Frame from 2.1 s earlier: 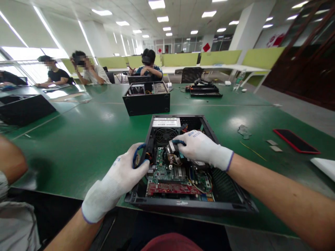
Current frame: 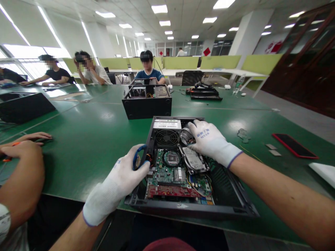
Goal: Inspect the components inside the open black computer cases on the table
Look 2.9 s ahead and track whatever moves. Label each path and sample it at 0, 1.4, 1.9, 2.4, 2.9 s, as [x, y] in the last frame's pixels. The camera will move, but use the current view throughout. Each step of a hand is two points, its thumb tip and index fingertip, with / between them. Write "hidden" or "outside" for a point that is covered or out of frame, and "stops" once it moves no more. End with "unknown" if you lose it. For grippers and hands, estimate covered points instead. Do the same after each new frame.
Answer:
right hand: [190, 143]/[190, 128] [191, 164]/[184, 159] [188, 175]/[182, 158] [190, 172]/[183, 155] [186, 161]/[183, 154]

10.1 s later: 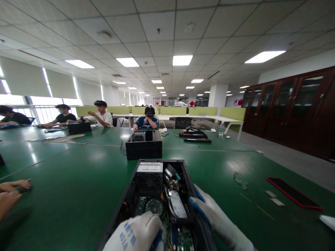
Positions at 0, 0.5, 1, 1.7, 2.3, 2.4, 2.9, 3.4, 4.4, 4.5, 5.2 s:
black computer case with green motherboard: [160, 209] [82, 203] [20, 200] stops
black computer case with dark blue motherboard: [144, 145] [144, 145] [144, 145] [144, 144] [145, 151] [147, 154] [158, 171] [169, 190] [180, 220] [179, 220] [186, 224]
left hand: [154, 234]/[160, 231] [40, 200]/[63, 197] [144, 219]/[143, 210] [151, 206]/[151, 205] [151, 206]/[151, 204] [150, 205]/[150, 203] [141, 198]/[139, 196] [142, 201]/[140, 206] outside outside [137, 249]/[158, 236]
right hand: [192, 195]/[184, 180] [124, 176]/[124, 173] [102, 176]/[114, 166] [143, 149]/[147, 140] [144, 154]/[149, 149] [145, 158]/[151, 153] [158, 184]/[164, 177] [172, 216]/[175, 206] outside outside outside

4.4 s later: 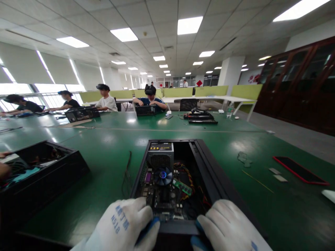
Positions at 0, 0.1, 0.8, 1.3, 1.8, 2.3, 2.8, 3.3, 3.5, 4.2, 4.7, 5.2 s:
black CPU cooler fan with blue hub: [163, 176] [163, 176] [163, 176] [163, 176] [164, 177] [171, 177] [173, 175] [179, 168] [180, 169] [184, 169] stops
green RAM stick: [182, 187] [182, 187] [182, 187] [182, 187] [182, 187] [182, 187] [182, 187] [182, 187] [182, 187] [170, 187] [172, 170] [177, 155]
left hand: [153, 222]/[149, 229] [154, 220]/[150, 227] [141, 212]/[160, 204] [161, 204]/[161, 188] [161, 203]/[160, 189] [161, 203]/[162, 186] [161, 203]/[161, 187] [161, 203]/[162, 187] [161, 203]/[162, 187] [161, 203]/[160, 188] stops
right hand: [198, 229]/[200, 228] [198, 232]/[199, 229] [202, 243]/[204, 242] [175, 193]/[175, 182] [174, 187]/[171, 186] [182, 181]/[180, 179] [182, 178]/[182, 177] [185, 170]/[185, 168] [184, 171]/[184, 170] [192, 200]/[187, 197] [189, 191]/[186, 189] [190, 171]/[190, 167]

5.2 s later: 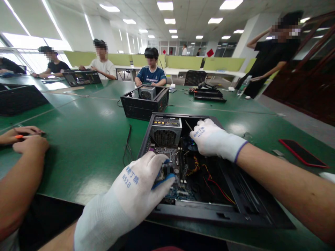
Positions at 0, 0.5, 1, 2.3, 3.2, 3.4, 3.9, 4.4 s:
black CPU cooler fan with blue hub: [192, 145] [192, 145] [192, 145] [202, 142] stops
left hand: [170, 176]/[169, 161] [171, 177]/[169, 162] [173, 172]/[174, 156] unknown
right hand: [199, 146]/[198, 142] [190, 127]/[190, 124] [200, 133]/[199, 133] [203, 134]/[202, 135] stops

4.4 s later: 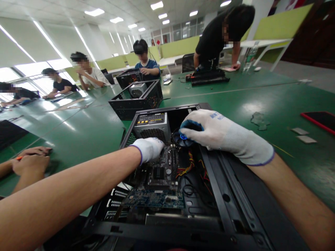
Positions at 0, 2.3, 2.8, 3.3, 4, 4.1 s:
black computer case with dark blue motherboard: [173, 178] [173, 178] [160, 174] [49, 172] outside outside
black CPU cooler fan with blue hub: [184, 137] [181, 136] [168, 141] hidden hidden hidden
left hand: [160, 160]/[162, 153] [158, 165]/[163, 149] [158, 161]/[154, 163] [108, 192]/[99, 186] [52, 152]/[46, 155] [56, 154]/[52, 156]
right hand: [181, 130]/[183, 131] [183, 129]/[184, 124] [212, 137]/[205, 125] [113, 139]/[118, 129] [129, 112]/[134, 102] [132, 111]/[135, 103]

